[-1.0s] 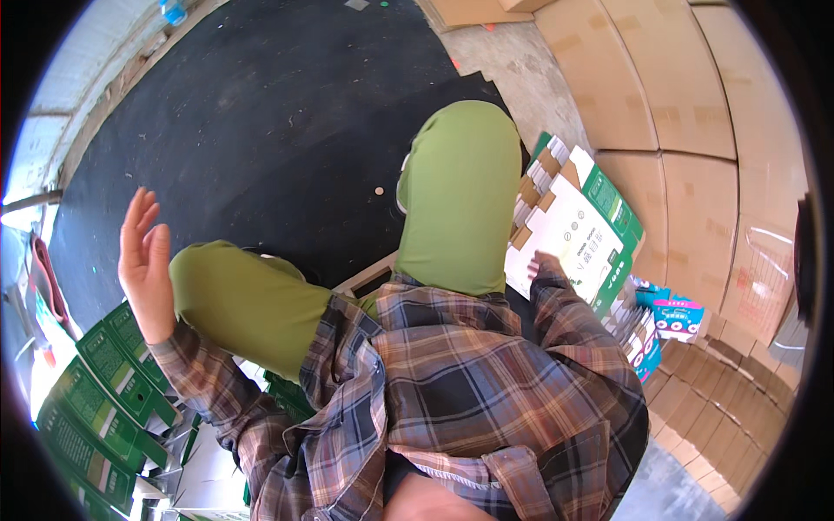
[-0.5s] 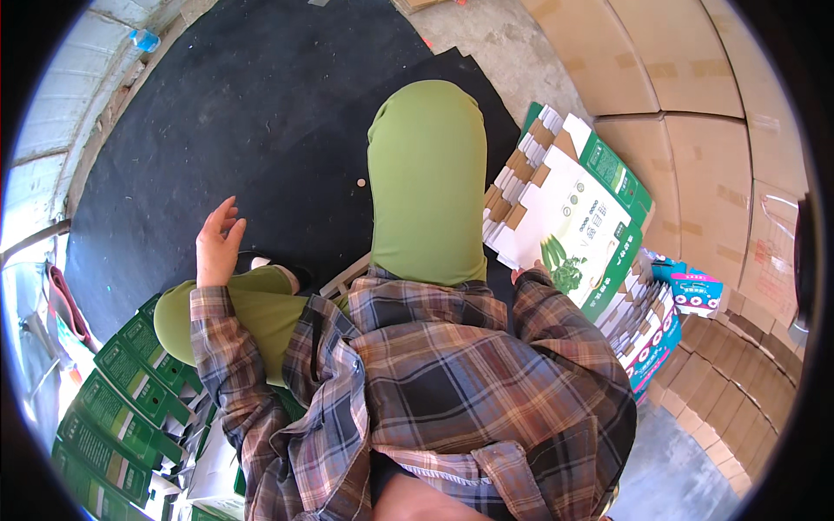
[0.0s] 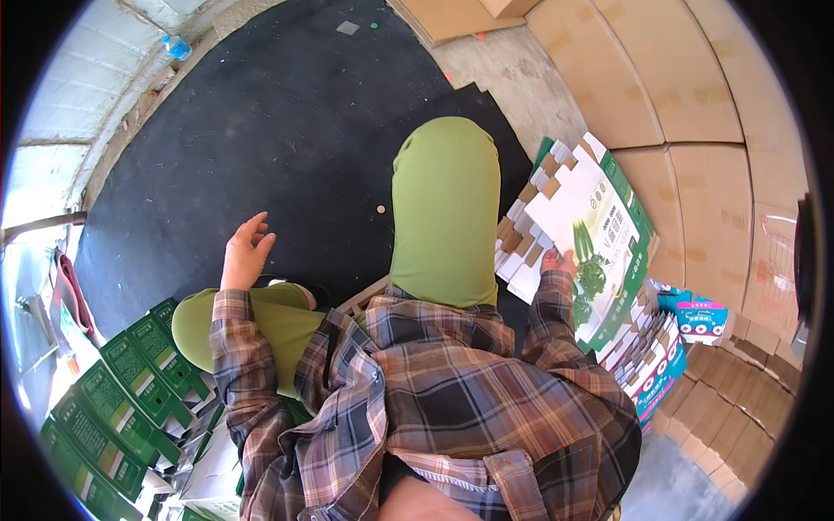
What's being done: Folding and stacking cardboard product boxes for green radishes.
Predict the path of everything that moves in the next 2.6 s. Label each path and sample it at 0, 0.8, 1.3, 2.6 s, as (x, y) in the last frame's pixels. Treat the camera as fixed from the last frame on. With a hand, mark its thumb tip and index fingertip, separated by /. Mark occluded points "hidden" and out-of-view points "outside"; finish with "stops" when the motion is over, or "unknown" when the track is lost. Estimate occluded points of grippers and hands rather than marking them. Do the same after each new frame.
green and white cardboard radish box: (586, 241) (274, 152) (265, 188) (228, 205)
left hand: (272, 233)/(266, 209) (164, 246)/(153, 233) (181, 244)/(181, 235) (168, 247)/(137, 217)
right hand: (575, 248)/(567, 243) (471, 46)/(450, 58) (374, 69)/(403, 45) (370, 113)/(362, 73)

